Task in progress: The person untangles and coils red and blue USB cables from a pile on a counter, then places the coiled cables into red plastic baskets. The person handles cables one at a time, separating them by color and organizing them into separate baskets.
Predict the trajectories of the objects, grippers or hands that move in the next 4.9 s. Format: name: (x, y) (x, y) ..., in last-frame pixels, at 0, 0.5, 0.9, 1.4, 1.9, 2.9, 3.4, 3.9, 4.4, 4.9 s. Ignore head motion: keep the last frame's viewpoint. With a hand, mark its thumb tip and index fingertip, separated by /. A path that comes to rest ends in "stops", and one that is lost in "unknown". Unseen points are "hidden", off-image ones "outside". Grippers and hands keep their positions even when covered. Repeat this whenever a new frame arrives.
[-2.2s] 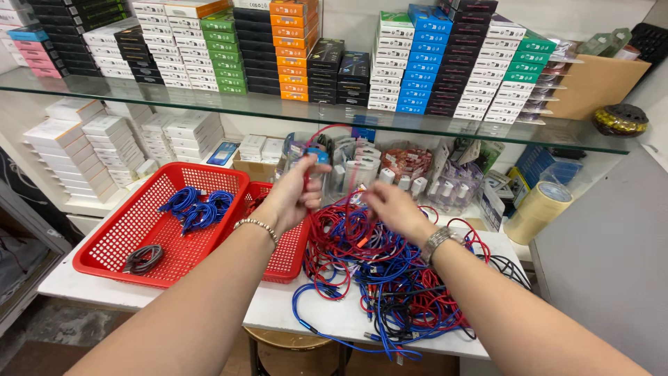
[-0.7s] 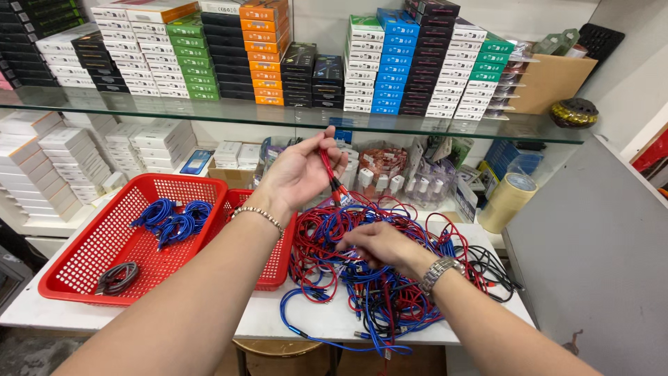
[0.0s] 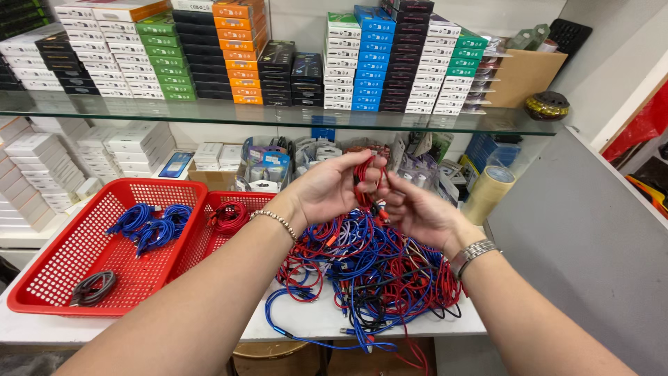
red braided USB cable: (368, 186) (375, 201) (370, 154) (308, 143) (369, 152) (344, 178) (346, 204) (338, 167) (337, 192) (346, 212)
left hand: (370, 149)/(386, 161) (372, 198)/(361, 208) (341, 114)/(348, 114) (320, 157)/(318, 157) (350, 120)/(359, 129) (331, 145)/(336, 156) (349, 192)/(343, 231) (317, 140)/(330, 146) (329, 164)/(343, 193) (348, 201)/(349, 200)
right hand: (390, 176)/(384, 185) (392, 196)/(381, 211) (405, 204)/(399, 217) (404, 227)/(392, 236) (395, 223)/(387, 233) (416, 186)/(411, 192) (376, 171)/(362, 179) (357, 211)/(356, 215) (344, 194)/(357, 176) (346, 205)/(343, 208)

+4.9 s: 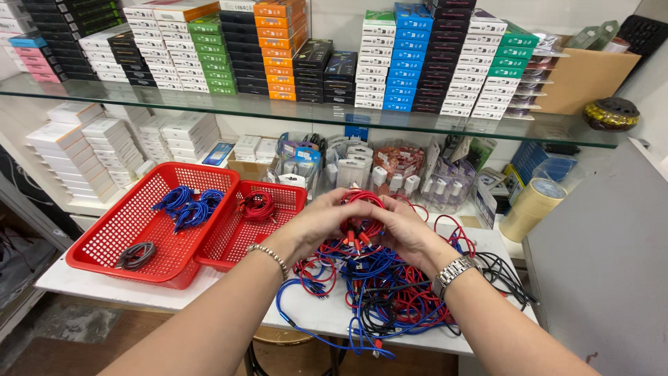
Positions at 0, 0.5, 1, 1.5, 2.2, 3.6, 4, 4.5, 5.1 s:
red braided USB cable: (361, 212) (289, 205) (282, 207) (278, 210) (284, 214) stops
blue braided USB cable: hidden hidden hidden hidden hidden (356, 148) (360, 166) (415, 161) (351, 199)
left hand: (365, 201)/(367, 201) (293, 201)/(288, 199) (290, 225)/(294, 225) (289, 219)/(292, 220) (353, 220)/(346, 219) (349, 111)/(363, 112) (343, 158)/(353, 167) (371, 181)/(356, 129) (355, 214)/(342, 220)
right hand: (362, 205)/(361, 208) (309, 209)/(308, 206) (298, 209)/(303, 201) (290, 214)/(295, 207) (381, 220)/(377, 227) (388, 208)/(394, 208) (396, 169)/(391, 168) (417, 145)/(410, 137) (410, 151)/(391, 157)

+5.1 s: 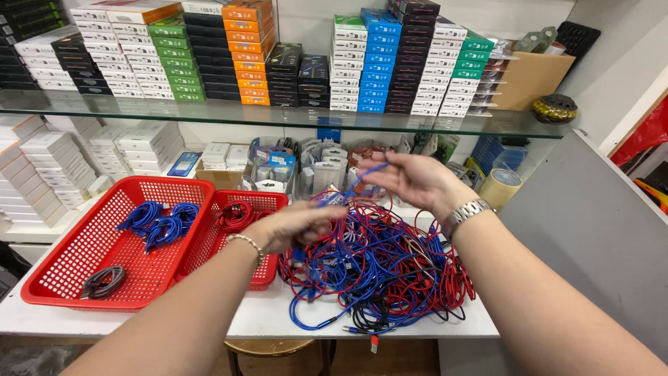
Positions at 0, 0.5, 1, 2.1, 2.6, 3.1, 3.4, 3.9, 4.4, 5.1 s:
blue braided USB cable: (334, 198) (308, 176) (326, 182) (347, 190) (350, 183) (354, 179) (366, 169) (354, 177) (330, 201) (296, 174)
left hand: (339, 214)/(326, 221) (289, 144)/(304, 150) (362, 175)/(362, 190) (365, 191)/(380, 207) (316, 152)/(331, 158) (357, 163)/(370, 173) (344, 143)/(359, 153) (388, 186)/(391, 202) (349, 159)/(353, 185) (264, 161)/(271, 170)
right hand: (387, 149)/(369, 155) (340, 213)/(334, 226) (360, 191)/(352, 201) (374, 179)/(367, 190) (373, 221)/(351, 224) (420, 202)/(413, 201) (418, 207)/(400, 215) (422, 220)/(408, 209) (437, 260)/(443, 246) (410, 188)/(397, 201)

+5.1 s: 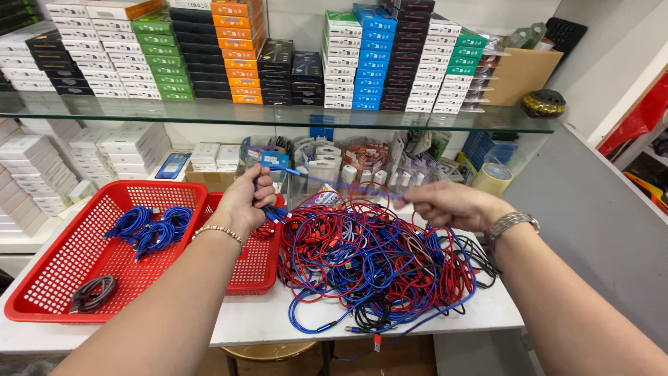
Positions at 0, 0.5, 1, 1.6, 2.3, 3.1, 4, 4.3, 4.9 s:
blue braided USB cable: (297, 175) (374, 186) (357, 193) (394, 199) (403, 197) (363, 189) (369, 225) (372, 232) (357, 205)
left hand: (263, 162)/(271, 172) (350, 160)/(364, 169) (363, 154)/(375, 157) (389, 172)/(401, 184) (395, 159)/(410, 167) (370, 175)/(374, 186) (375, 205)/(353, 226) (383, 205)/(378, 215) (350, 195)/(354, 198)
right hand: (414, 189)/(401, 202) (387, 222)/(376, 232) (352, 243)/(335, 260) (423, 214)/(423, 219) (403, 220)/(399, 226) (368, 248)/(351, 259) (378, 235)/(369, 241) (388, 224)/(388, 241) (424, 232)/(421, 228)

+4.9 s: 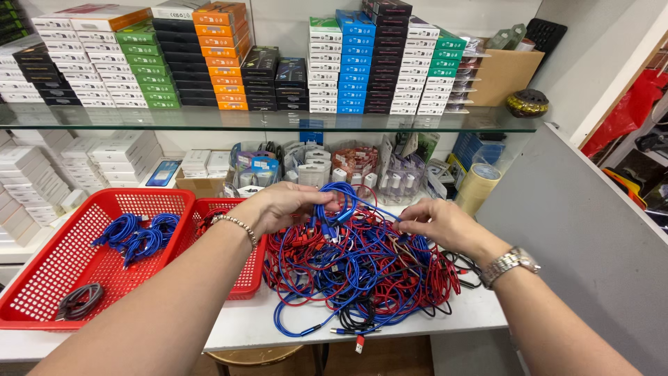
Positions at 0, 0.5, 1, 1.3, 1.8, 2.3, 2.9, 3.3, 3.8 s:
blue braided USB cable: (337, 204) (349, 199) (344, 200) (339, 199) (345, 199) (368, 207) (339, 219) (265, 219) (159, 228)
left hand: (330, 195)/(335, 197) (342, 201)/(347, 204) (335, 201)/(334, 203) (334, 193)/(336, 197) (341, 202)/(338, 203) (355, 212)/(361, 210) (324, 213)/(319, 218) (248, 223)/(246, 219) (148, 237)/(150, 235)
right hand: (404, 228)/(401, 225) (376, 203)/(356, 205) (379, 198)/(370, 200) (370, 237)/(373, 237) (349, 213)/(343, 215) (360, 198)/(356, 197) (343, 219)/(341, 218) (282, 212)/(277, 217) (175, 223)/(178, 224)

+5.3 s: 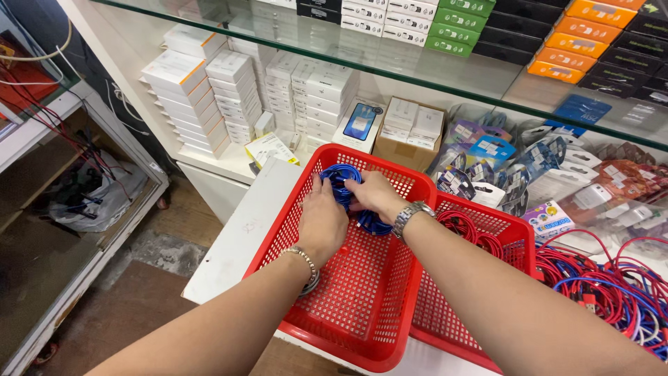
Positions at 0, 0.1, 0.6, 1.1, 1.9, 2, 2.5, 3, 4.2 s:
red braided USB cable: hidden hidden hidden hidden (568, 295) (568, 293) outside outside outside
left hand: (337, 203)/(324, 177) (340, 204)/(327, 181) (393, 175)/(387, 165) (594, 238)/(587, 233) (552, 315)/(549, 304) (562, 302)/(551, 294) outside (552, 251)/(532, 239) outside
right hand: (347, 182)/(349, 187) (347, 184)/(349, 188) (429, 157)/(406, 170) (637, 245)/(597, 241) outside outside outside outside outside

